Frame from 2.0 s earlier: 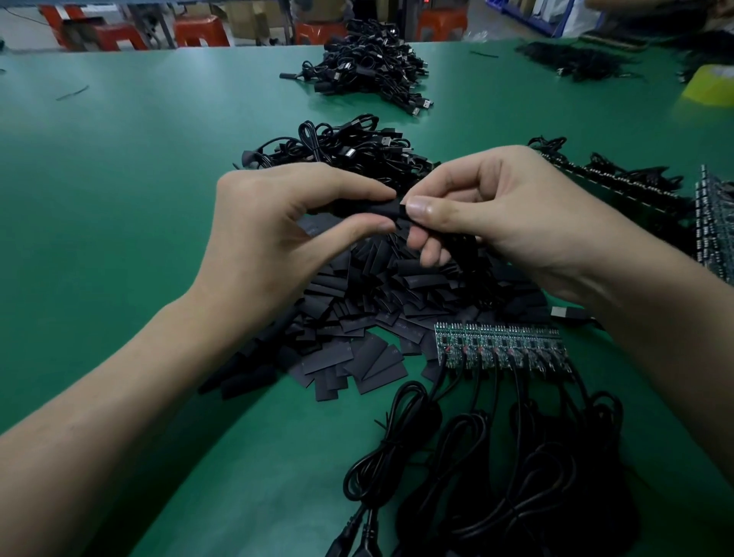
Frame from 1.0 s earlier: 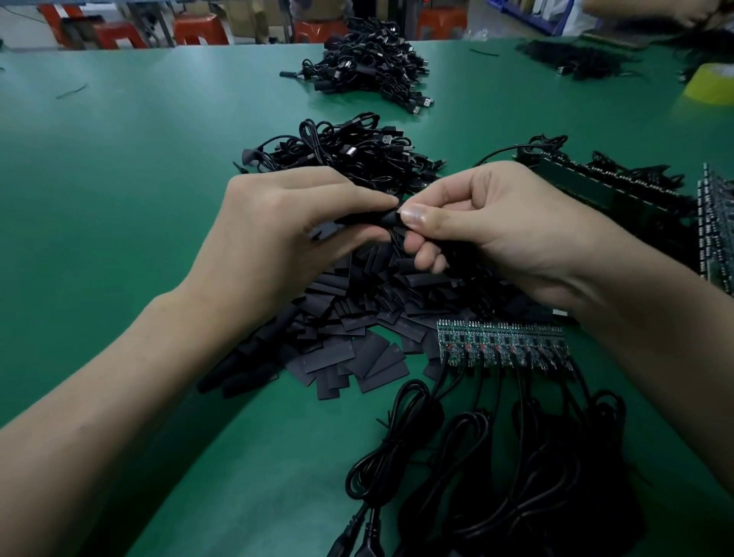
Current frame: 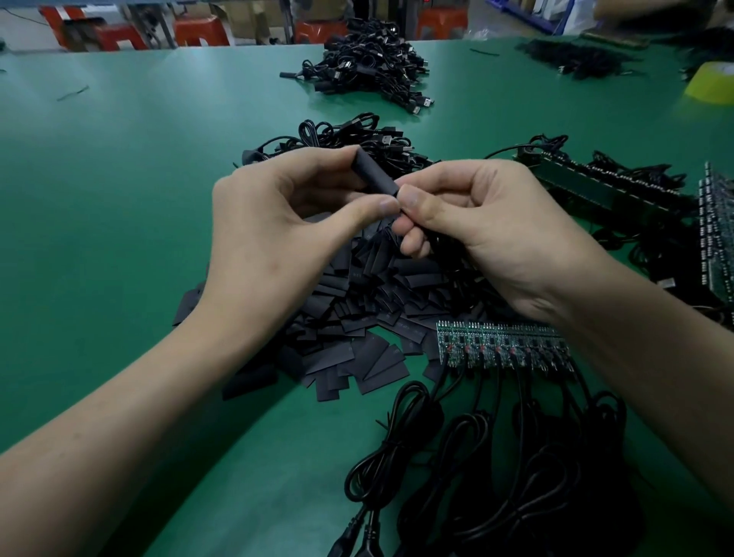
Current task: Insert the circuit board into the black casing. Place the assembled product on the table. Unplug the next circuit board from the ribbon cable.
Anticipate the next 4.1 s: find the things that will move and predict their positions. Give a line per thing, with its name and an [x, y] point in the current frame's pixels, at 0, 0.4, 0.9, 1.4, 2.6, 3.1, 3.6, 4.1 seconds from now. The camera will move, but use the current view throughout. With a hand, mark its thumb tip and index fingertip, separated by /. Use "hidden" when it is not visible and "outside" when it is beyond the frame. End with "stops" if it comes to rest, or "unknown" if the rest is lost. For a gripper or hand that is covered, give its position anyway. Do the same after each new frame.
circuit board panel with attached cables: [502, 347] [502, 347] [502, 347] [502, 347] [511, 349] [495, 332] [479, 332] [498, 340]
black USB cable with circuit board: [447, 248] [429, 253] [411, 220] [379, 192] hidden hidden hidden hidden
black sleeve casing: [375, 173] [358, 169] [317, 163] [274, 161] hidden hidden hidden hidden
black USB cable with circuit board: [444, 345] [444, 345] [444, 345] [444, 345] [444, 345] [429, 317] [419, 323] [424, 333]
left hand: [390, 200]/[363, 155] [375, 193]/[352, 156] [342, 178]/[347, 179] [362, 167]/[375, 184] [428, 267]/[406, 300] [453, 330]/[429, 342] [432, 342]/[432, 347] [441, 350]/[438, 352]
right hand: [402, 201]/[394, 198] [405, 238]/[379, 196] [409, 253]/[406, 251] [384, 209]/[395, 192] [450, 337]/[450, 318] [436, 317]/[444, 318] [432, 325]/[433, 332] [444, 339]/[441, 344]

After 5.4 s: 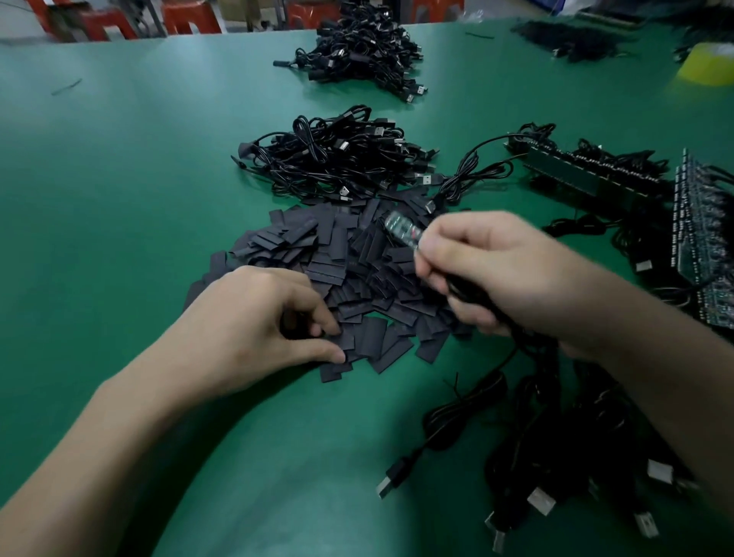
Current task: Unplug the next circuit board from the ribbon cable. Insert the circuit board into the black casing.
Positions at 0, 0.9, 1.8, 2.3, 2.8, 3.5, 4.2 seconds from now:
black USB cable with circuit board: [405, 231] [411, 303] [403, 328] [404, 317] [408, 331] [409, 328] [400, 300]
black sleeve casing: hidden [357, 307] [363, 329] [364, 320] [377, 333] [380, 329] [367, 301]
left hand: [351, 357]/[338, 333] [370, 314]/[369, 289] [376, 337]/[377, 314] [379, 329]/[375, 306] [390, 340]/[390, 318] [395, 336]/[398, 311] [386, 312]/[382, 286]
right hand: [421, 244]/[427, 281] [423, 302]/[457, 331] [411, 325]/[443, 353] [409, 318]/[439, 347] [407, 328]/[437, 357] [403, 330]/[421, 356] [415, 293]/[413, 297]

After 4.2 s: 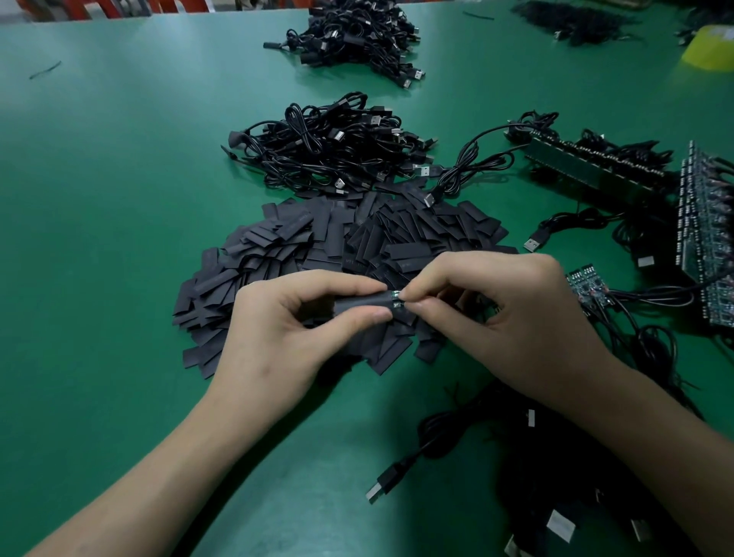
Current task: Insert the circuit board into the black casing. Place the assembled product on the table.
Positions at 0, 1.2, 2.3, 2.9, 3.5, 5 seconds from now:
circuit board panel with attached cables: [585, 289] [585, 289] [585, 289] [585, 289] [585, 289] [526, 325]
black USB cable with circuit board: [399, 301] [402, 303] [405, 306] [404, 302] [376, 294] [289, 112]
black sleeve casing: [365, 303] [372, 306] [368, 300] [368, 269] [333, 239] [238, 106]
left hand: [385, 314]/[380, 287] [383, 314]/[376, 286] [390, 309]/[385, 281] [368, 281]/[347, 241] [343, 262]/[313, 222] [368, 286]/[368, 258]
right hand: [415, 294]/[412, 298] [404, 306]/[406, 301] [401, 304]/[403, 299] [406, 299]/[401, 282] [400, 326]/[399, 306] [481, 320]/[482, 306]

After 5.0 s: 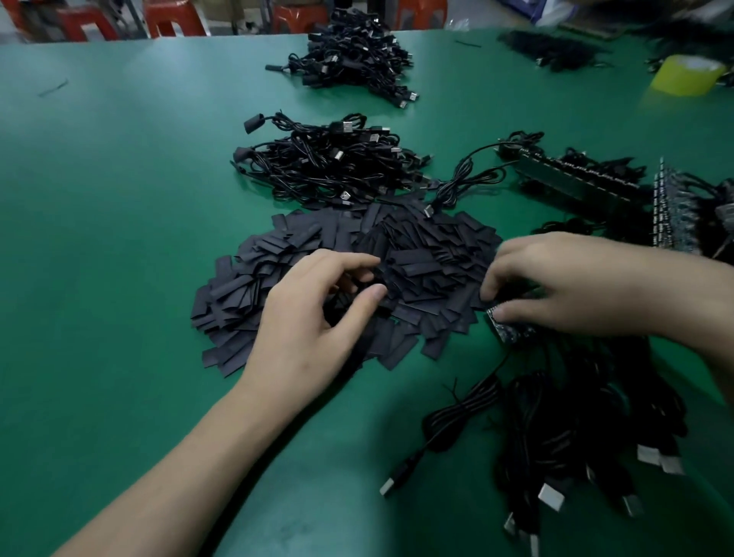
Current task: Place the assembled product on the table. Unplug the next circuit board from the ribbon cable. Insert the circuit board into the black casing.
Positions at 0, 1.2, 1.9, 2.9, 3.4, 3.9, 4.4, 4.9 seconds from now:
circuit board panel with attached cables: [522, 322] [455, 305] [531, 269] [553, 271] stops
black USB cable with circuit board: hidden [397, 310] [389, 296] [393, 265] [427, 253] [435, 233] [407, 282] [401, 308]
black sleeve casing: hidden hidden hidden hidden [397, 285] [379, 289] [377, 284] [373, 307]
left hand: [377, 287]/[377, 262] [403, 322]/[402, 324] [399, 310]/[386, 311] [362, 282]/[357, 268] [372, 288]/[376, 274] [380, 297]/[375, 274] [371, 291]/[370, 272] [372, 311]/[374, 287]
right hand: [481, 319]/[480, 307] [403, 305]/[408, 307] [480, 273]/[482, 263] [393, 272]/[389, 293] [412, 270]/[411, 298] [440, 245]/[418, 286] [420, 277]/[432, 315] [411, 303]/[432, 338]

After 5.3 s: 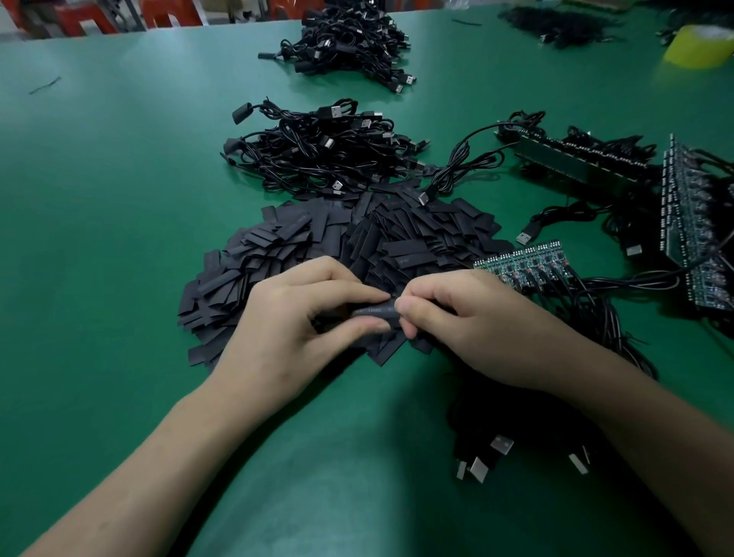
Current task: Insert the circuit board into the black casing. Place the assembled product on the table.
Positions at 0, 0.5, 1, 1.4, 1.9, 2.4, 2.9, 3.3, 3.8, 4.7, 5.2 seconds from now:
circuit board panel with attached cables: [526, 268] [526, 268] [526, 268] [526, 268] [526, 268] [526, 268] [526, 268] [526, 268] [526, 268] [526, 268] [510, 277]
black USB cable with circuit board: [400, 307] [391, 287] [392, 292] [392, 282] [392, 283] [395, 285] [402, 277] [403, 267] [364, 95] hidden hidden
black sleeve casing: [374, 312] [360, 287] [359, 290] [359, 283] [359, 284] [363, 288] [372, 264] [374, 255] hidden hidden hidden
left hand: [384, 320]/[380, 293] [368, 294]/[366, 271] [369, 296]/[372, 276] [367, 286]/[371, 261] [370, 285]/[371, 259] [375, 292]/[375, 263] [361, 273]/[348, 243] [360, 265]/[347, 230] [357, 267]/[354, 233] [369, 275]/[370, 243] [370, 279]/[376, 253]
right hand: [398, 303]/[414, 340] [401, 292]/[404, 292] [404, 288]/[403, 287] [399, 292]/[400, 275] [404, 277]/[403, 271] [401, 282]/[403, 279] [405, 274]/[409, 271] [404, 261]/[406, 259] [274, 43]/[297, 33] [261, 58]/[278, 55] [480, 283]/[490, 267]

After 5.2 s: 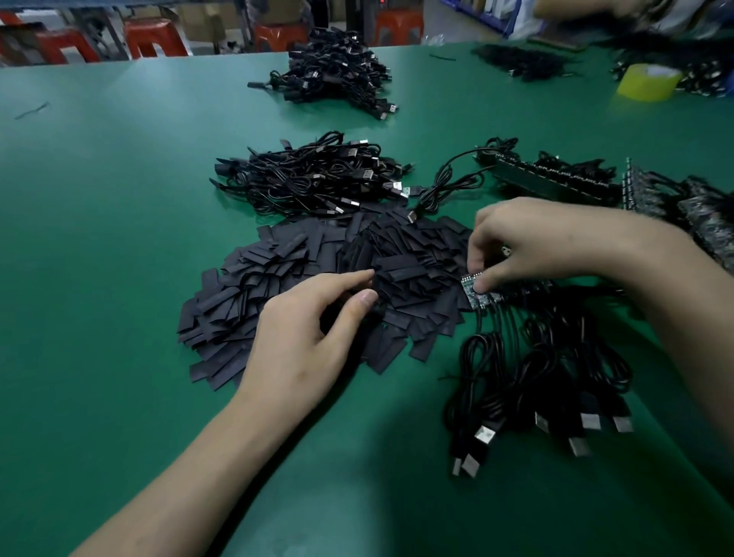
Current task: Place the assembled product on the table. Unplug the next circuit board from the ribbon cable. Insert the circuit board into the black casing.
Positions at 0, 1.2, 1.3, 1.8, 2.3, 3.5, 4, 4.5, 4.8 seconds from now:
circuit board panel with attached cables: [495, 287] [423, 302] [423, 303] [430, 314] [493, 301] hidden hidden hidden hidden
black USB cable with circuit board: hidden [387, 319] [387, 320] [390, 321] [352, 279] [390, 247] [382, 250] [392, 286] [394, 286]
black sleeve casing: hidden hidden hidden hidden hidden [376, 305] [370, 301] [356, 293] [359, 293]
left hand: [367, 292]/[372, 267] [400, 327]/[395, 334] [398, 329]/[393, 336] [398, 334]/[397, 338] [368, 287]/[354, 291] [361, 307]/[373, 307] [375, 308]/[366, 282] [357, 298]/[356, 277] [357, 300]/[360, 287]
right hand: [468, 294]/[477, 279] [397, 314]/[400, 309] [396, 314]/[399, 311] [404, 320]/[405, 316] [446, 266]/[430, 249] [387, 291]/[407, 306] [383, 267]/[409, 300] [414, 277]/[438, 306] [415, 274]/[438, 302]

